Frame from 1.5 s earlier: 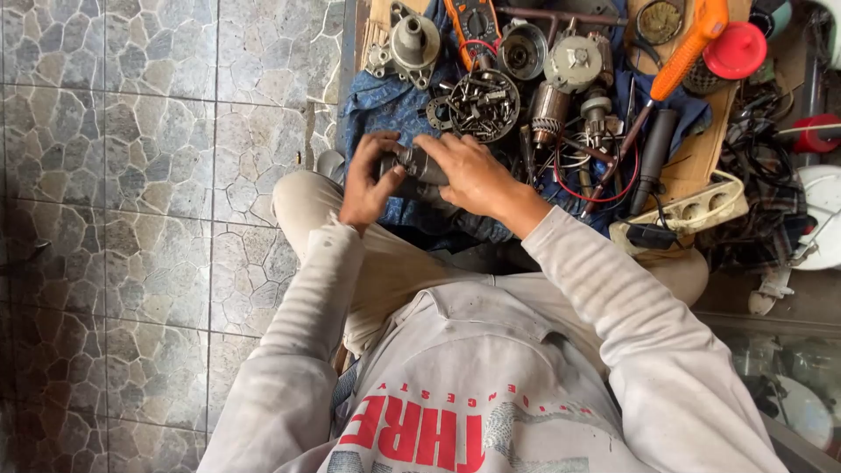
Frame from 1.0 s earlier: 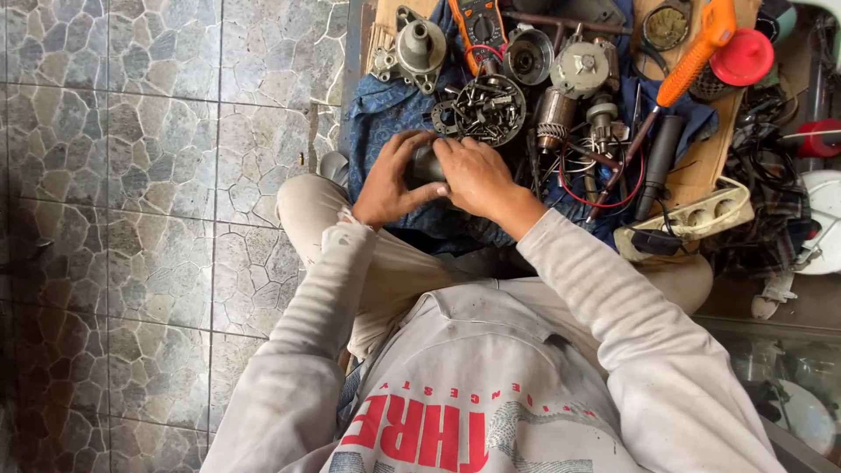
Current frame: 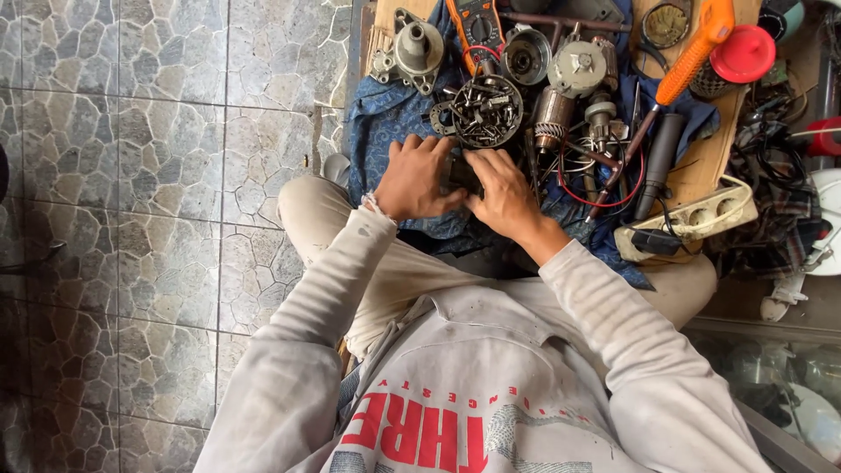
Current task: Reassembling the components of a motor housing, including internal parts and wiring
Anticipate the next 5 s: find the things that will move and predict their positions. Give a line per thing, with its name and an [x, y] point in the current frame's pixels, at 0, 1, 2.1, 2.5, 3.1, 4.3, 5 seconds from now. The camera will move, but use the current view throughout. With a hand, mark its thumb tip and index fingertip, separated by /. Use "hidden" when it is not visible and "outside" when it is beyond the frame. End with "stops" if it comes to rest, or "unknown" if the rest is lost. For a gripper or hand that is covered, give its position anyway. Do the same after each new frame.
grey starter motor with solenoid: [457, 173] [432, 172] [444, 177] [462, 172] [440, 163] [456, 167] [459, 168]
left hand: [462, 198]/[453, 142] [407, 162]/[402, 137] [410, 157]/[421, 143] [457, 147]/[447, 132] [422, 133]/[412, 117] [456, 163]/[459, 134] [459, 168]/[461, 151]
right hand: [467, 191]/[463, 152] [448, 192]/[452, 148] [459, 201]/[473, 156] [463, 203]/[484, 163] [455, 201]/[465, 153] stops

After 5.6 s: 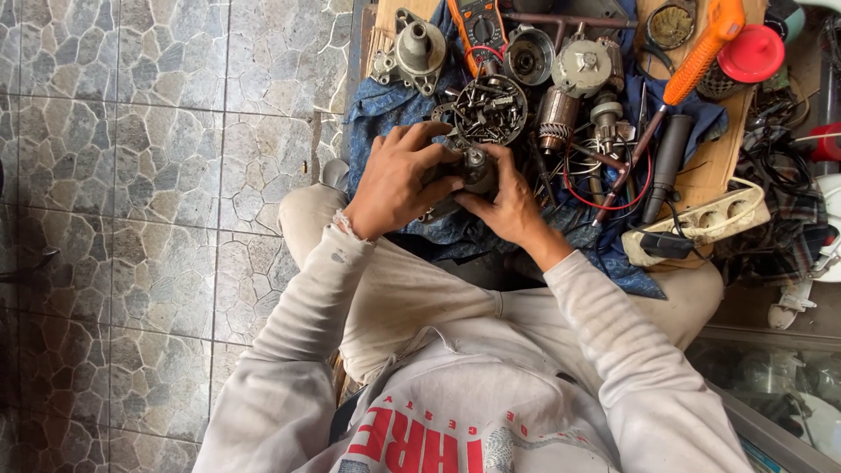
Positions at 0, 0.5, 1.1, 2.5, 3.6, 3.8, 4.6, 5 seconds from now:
grey starter motor with solenoid: [463, 175] [417, 173] [440, 187] [454, 185] stops
small metal bolt: hidden hidden hidden [506, 139] [499, 102] [590, 79] hidden hidden
left hand: [460, 184]/[457, 159] [406, 166]/[403, 149] [413, 171]/[416, 165] [434, 163]/[410, 162] [432, 162]/[407, 159] stops
right hand: [456, 198]/[477, 147] [426, 213]/[437, 131] [463, 218]/[453, 139] [505, 147]/[507, 137] [504, 145]/[504, 123] [588, 85]/[583, 76] [598, 2]/[603, 7] [600, 24]/[601, 29]

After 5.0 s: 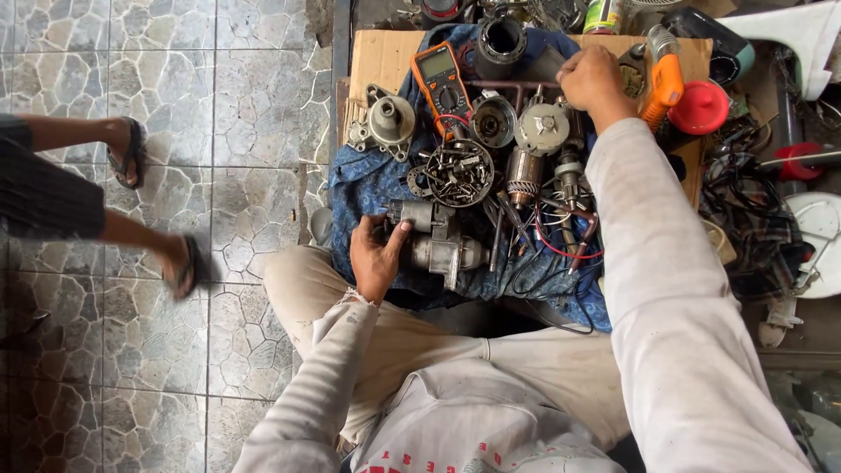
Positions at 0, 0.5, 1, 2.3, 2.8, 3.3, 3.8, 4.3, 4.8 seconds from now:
grey starter motor with solenoid: [434, 240] [435, 241] [435, 241] [401, 230] stops
left hand: [407, 225]/[385, 220] [408, 227]/[387, 222] [408, 226]/[386, 221] [567, 160]/[564, 113] [571, 170]/[565, 97] [557, 169]/[544, 113] [553, 170]/[550, 102] [550, 170]/[546, 110] [548, 171]/[543, 110]
right hand: [563, 77]/[565, 81] [568, 71]/[569, 74] [570, 63]/[562, 47] [574, 70]/[557, 59] [573, 67]/[567, 56] [568, 69]/[556, 45] [570, 82]/[556, 68] [574, 81]/[564, 66] [577, 73]/[576, 57]

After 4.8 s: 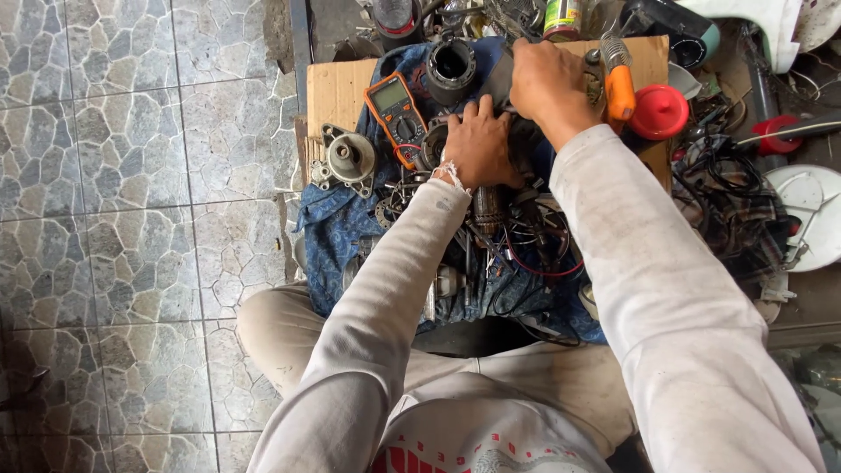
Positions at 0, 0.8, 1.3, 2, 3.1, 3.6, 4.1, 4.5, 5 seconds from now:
dark ribbed metal cover plate: [499, 79] [514, 85] [513, 36] [538, 127] [369, 283] [375, 265] [374, 267] [375, 264] [383, 263]
left hand: [513, 182]/[501, 121] [508, 188]/[500, 129] [510, 184]/[498, 134] [476, 182]/[470, 146] [332, 294]/[322, 282] [378, 299]/[378, 298] [373, 312]/[361, 311] [374, 271]/[333, 248] [355, 268]/[340, 244]
right hand: [530, 80]/[528, 64] [551, 57]/[549, 43] [577, 32]/[561, 10] [607, 140]/[598, 98] [436, 295]/[432, 252] [418, 256]/[414, 241] [451, 234]/[440, 226] [437, 221]/[446, 221] [450, 217]/[434, 211]

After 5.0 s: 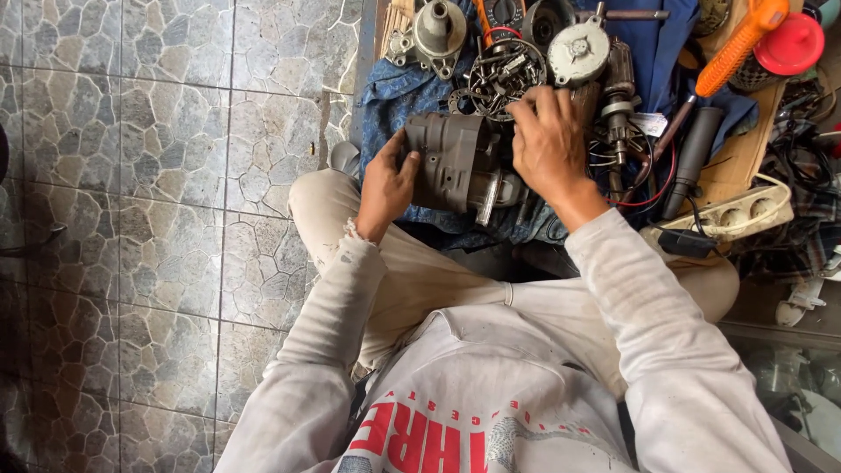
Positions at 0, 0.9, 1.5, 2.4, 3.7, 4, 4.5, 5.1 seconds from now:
grey starter motor with solenoid: [481, 184] [480, 191] [481, 189] [461, 178] [489, 195] stops
dark ribbed metal cover plate: [442, 160] [443, 176] [448, 173] [407, 152] [453, 177] stops
left hand: [414, 156]/[402, 130] [420, 180]/[405, 148] [424, 180]/[409, 156] [386, 155]/[378, 128] [431, 180]/[414, 157] [436, 182]/[410, 152] [454, 165]/[434, 156] [439, 146]/[434, 152]
right hand: [526, 121]/[511, 110] [473, 219]/[490, 148] [476, 217]/[496, 144] [466, 214]/[493, 145] [470, 217]/[496, 148] [470, 212]/[494, 147] [472, 210]/[500, 144] [471, 211]/[494, 138]

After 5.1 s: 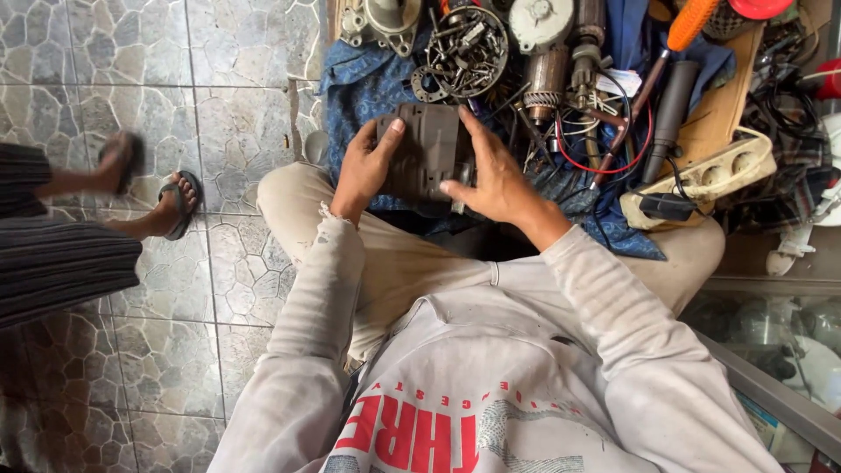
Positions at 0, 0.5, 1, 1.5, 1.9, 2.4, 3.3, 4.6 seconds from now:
left hand: [404, 125]/[402, 132] [400, 126]/[394, 135] [433, 70]/[427, 39] [461, 56]/[457, 32] [464, 47]/[460, 30] [459, 73]/[465, 45] [448, 52]/[458, 21] [458, 39]/[449, 22]
right hand: [446, 189]/[462, 111] [470, 64]/[458, 46] [487, 92]/[481, 68] [487, 97]/[484, 89] stops

